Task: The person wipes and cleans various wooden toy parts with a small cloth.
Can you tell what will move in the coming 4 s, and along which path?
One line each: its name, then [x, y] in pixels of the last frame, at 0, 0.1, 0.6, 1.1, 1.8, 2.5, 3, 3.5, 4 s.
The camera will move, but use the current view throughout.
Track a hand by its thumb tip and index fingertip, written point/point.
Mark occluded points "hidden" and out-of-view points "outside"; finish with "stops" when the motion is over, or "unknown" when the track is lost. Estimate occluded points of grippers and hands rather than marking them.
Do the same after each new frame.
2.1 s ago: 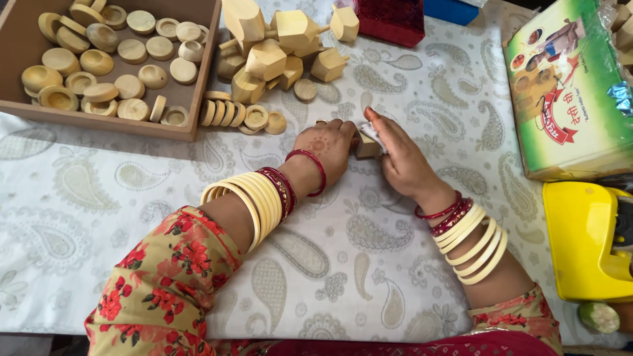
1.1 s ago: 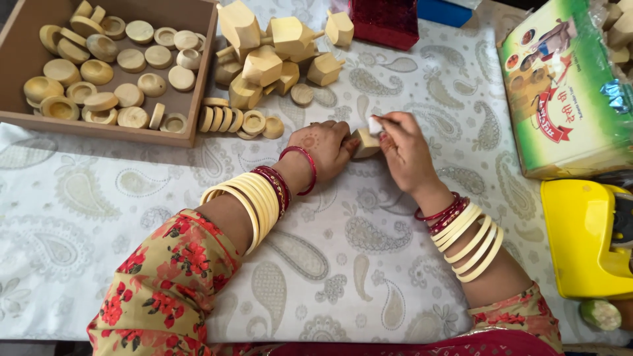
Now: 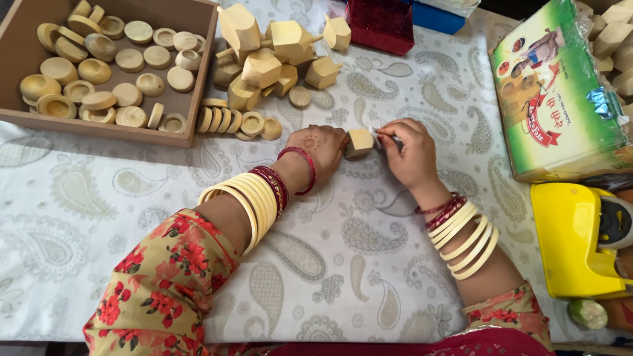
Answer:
small white cloth: [376, 135] [386, 130] [357, 142] [359, 129] [368, 126] [366, 133] [354, 136] [369, 129] [364, 132]
left hand: [339, 147]/[339, 145] [339, 146]/[339, 143] [346, 151]/[343, 152] stops
right hand: [378, 135]/[379, 133] [384, 130]/[384, 127] [363, 145]/[364, 138] [365, 135]/[365, 128] [369, 135]/[369, 129] [367, 139]/[370, 138] [359, 140]/[362, 139] [370, 130]/[372, 129] [368, 135]/[369, 133]

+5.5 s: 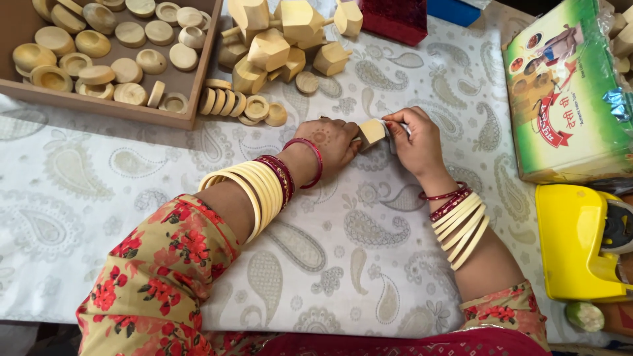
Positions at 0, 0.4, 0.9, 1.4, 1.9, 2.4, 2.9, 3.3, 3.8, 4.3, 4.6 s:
faceted wooden spinning top: [372, 132] [372, 126] [365, 135] [367, 132] [370, 124] [368, 132] [368, 132] [364, 132] [368, 124] [356, 126] [366, 121]
small white cloth: [387, 129] [361, 133] [368, 123] [375, 119] [362, 128] [380, 122] [385, 126] [368, 121] [367, 128] [363, 127] [361, 130]
left hand: [358, 143]/[348, 137] [354, 143]/[347, 144] [354, 145]/[347, 145] [351, 145]/[351, 144] [353, 147]/[344, 144] [354, 144]/[345, 145] [357, 148]/[345, 145] [358, 143]/[347, 148] [358, 143]/[346, 145] [356, 140]/[350, 145] [358, 144]/[346, 149]
right hand: [389, 122]/[388, 119] [368, 139]/[369, 137] [371, 129]/[376, 125] [378, 126]/[382, 128] [364, 136]/[370, 136] [383, 120]/[383, 119] [388, 122]/[388, 120] [375, 126]/[378, 124] [372, 132]/[375, 128] stops

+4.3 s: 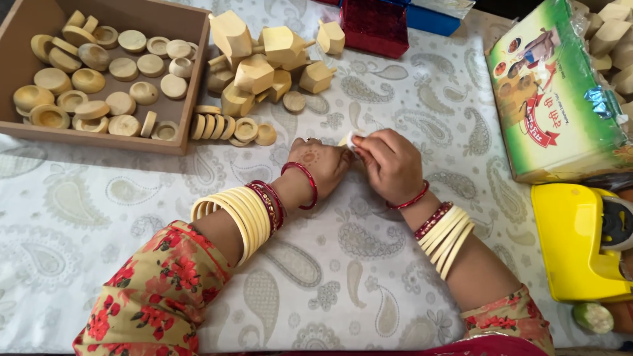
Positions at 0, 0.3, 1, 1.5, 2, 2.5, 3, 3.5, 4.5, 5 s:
faceted wooden spinning top: [347, 140] [356, 135] [352, 140] [351, 138] [347, 136] [353, 107] [364, 128] [346, 138] [357, 134] [349, 133]
small white cloth: [352, 141] [350, 144] [363, 133] [367, 134] [359, 130] [373, 150] [371, 174] [363, 155] [368, 181] [365, 147]
left hand: [347, 154]/[343, 159] [350, 158]/[340, 163] [346, 158]/[336, 161] [340, 153]/[341, 153] [342, 151]/[335, 155] [343, 130]/[348, 149] [361, 154]/[358, 174] [355, 147]/[358, 122] [353, 136]/[361, 115] [352, 130]/[351, 111]
right hand: [360, 143]/[363, 139] [358, 145]/[360, 142] [370, 134]/[371, 133] [372, 133]/[372, 129] [363, 135]/[364, 130] [375, 141]/[366, 133] [377, 154]/[357, 140] [358, 154]/[354, 148] [369, 149]/[361, 148] [366, 151]/[375, 150]

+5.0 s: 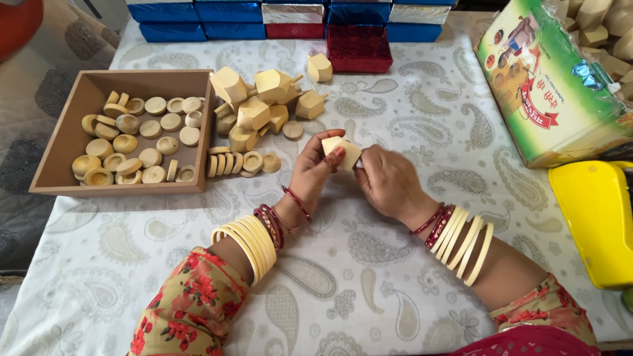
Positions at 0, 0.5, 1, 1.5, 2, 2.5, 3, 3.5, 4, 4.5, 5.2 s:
faceted wooden spinning top: [341, 152] [349, 144] [352, 141] [337, 135] [340, 147] [329, 131] [299, 95] [290, 69] [283, 44] [283, 104] [285, 92]
small white cloth: [358, 163] [366, 159] [369, 205] [389, 159] [356, 155] [355, 159] [359, 164] [369, 155] [383, 158] [297, 49] [261, 93]
left hand: [342, 150]/[341, 132] [352, 156]/[348, 138] [352, 160]/[356, 147] [339, 147]/[344, 141] [349, 174]/[356, 164] [334, 152]/[331, 134] [314, 114]/[324, 112] [291, 108]/[309, 122] [278, 93]/[264, 95] [265, 153]/[255, 149] [290, 130]/[305, 154]
right hand: [360, 167]/[368, 164] [361, 160]/[370, 155] [360, 166]/[350, 167] [397, 143]/[382, 130] [357, 164]/[361, 144] [370, 168]/[362, 164] [370, 168]/[359, 163] [370, 161]/[368, 150] [383, 141]/[390, 132] [281, 159]/[333, 75] [265, 102]/[247, 50]

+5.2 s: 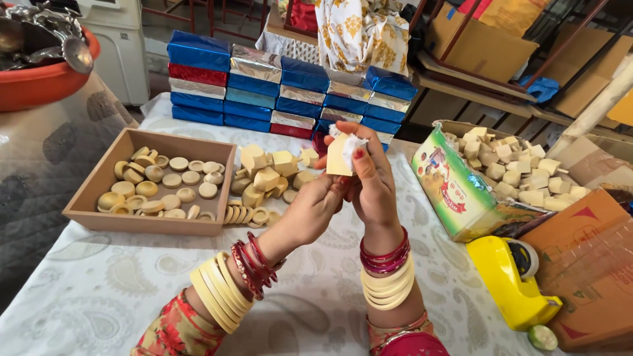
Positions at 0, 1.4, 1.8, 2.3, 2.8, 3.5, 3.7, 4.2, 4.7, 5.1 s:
faceted wooden spinning top: [341, 155] [334, 155] [295, 126] [286, 106] [346, 141] [357, 212] [347, 207] [343, 205] [351, 212] [347, 229]
small white cloth: [353, 147] [358, 141] [378, 174] [402, 217] [397, 230] [392, 240] [391, 242] [392, 246] [409, 251] [409, 251]
left hand: [344, 177]/[345, 195] [318, 168]/[325, 185] [280, 149]/[292, 163] [279, 131]/[296, 137] [334, 161]/[342, 170] [350, 226]/[359, 235] [341, 221]/[350, 227] [338, 220]/[347, 216] [345, 226]/[344, 227] [335, 236]/[335, 233]
right hand: [364, 150]/[342, 128] [369, 147]/[344, 128] [348, 160]/[338, 153] [409, 228]/[400, 226] [388, 246]/[387, 250] [384, 249]/[381, 253] [388, 245]/[385, 240] [386, 249]/[387, 234] [436, 239]/[438, 226] [482, 303]/[483, 296]

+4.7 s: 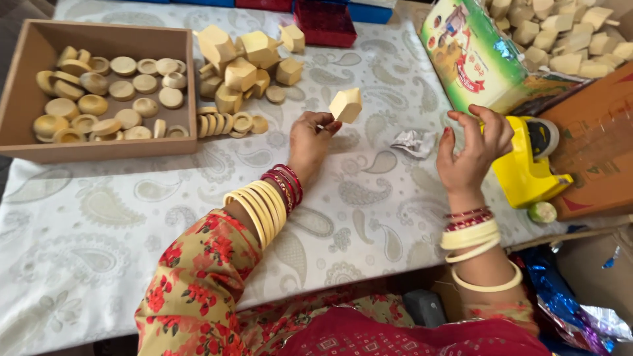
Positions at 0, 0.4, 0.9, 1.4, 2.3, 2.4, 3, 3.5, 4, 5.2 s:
faceted wooden spinning top: [345, 105] [341, 126] [339, 121] stops
heap of coloured foil scraps: [559, 302] [559, 302] [559, 302] [559, 302] [559, 302] [559, 302] [621, 339] [611, 322] [594, 333] [590, 315]
left hand: [339, 122]/[338, 123] [328, 134]/[327, 130] [326, 124]/[316, 117] [312, 112]/[314, 122] [309, 127]/[319, 114] [308, 127]/[317, 117] [321, 139]/[325, 133] [332, 128]/[336, 122] [326, 125]/[327, 122] [320, 127]/[321, 126]
right hand: [450, 132]/[455, 116] [491, 196]/[494, 189] [492, 252]/[503, 252] [500, 254]/[508, 251] [532, 220]/[566, 207] [539, 222]/[579, 216] [509, 271]/[514, 264] [522, 275]/[534, 267] [484, 308]/[472, 278] [450, 293]/[446, 284]

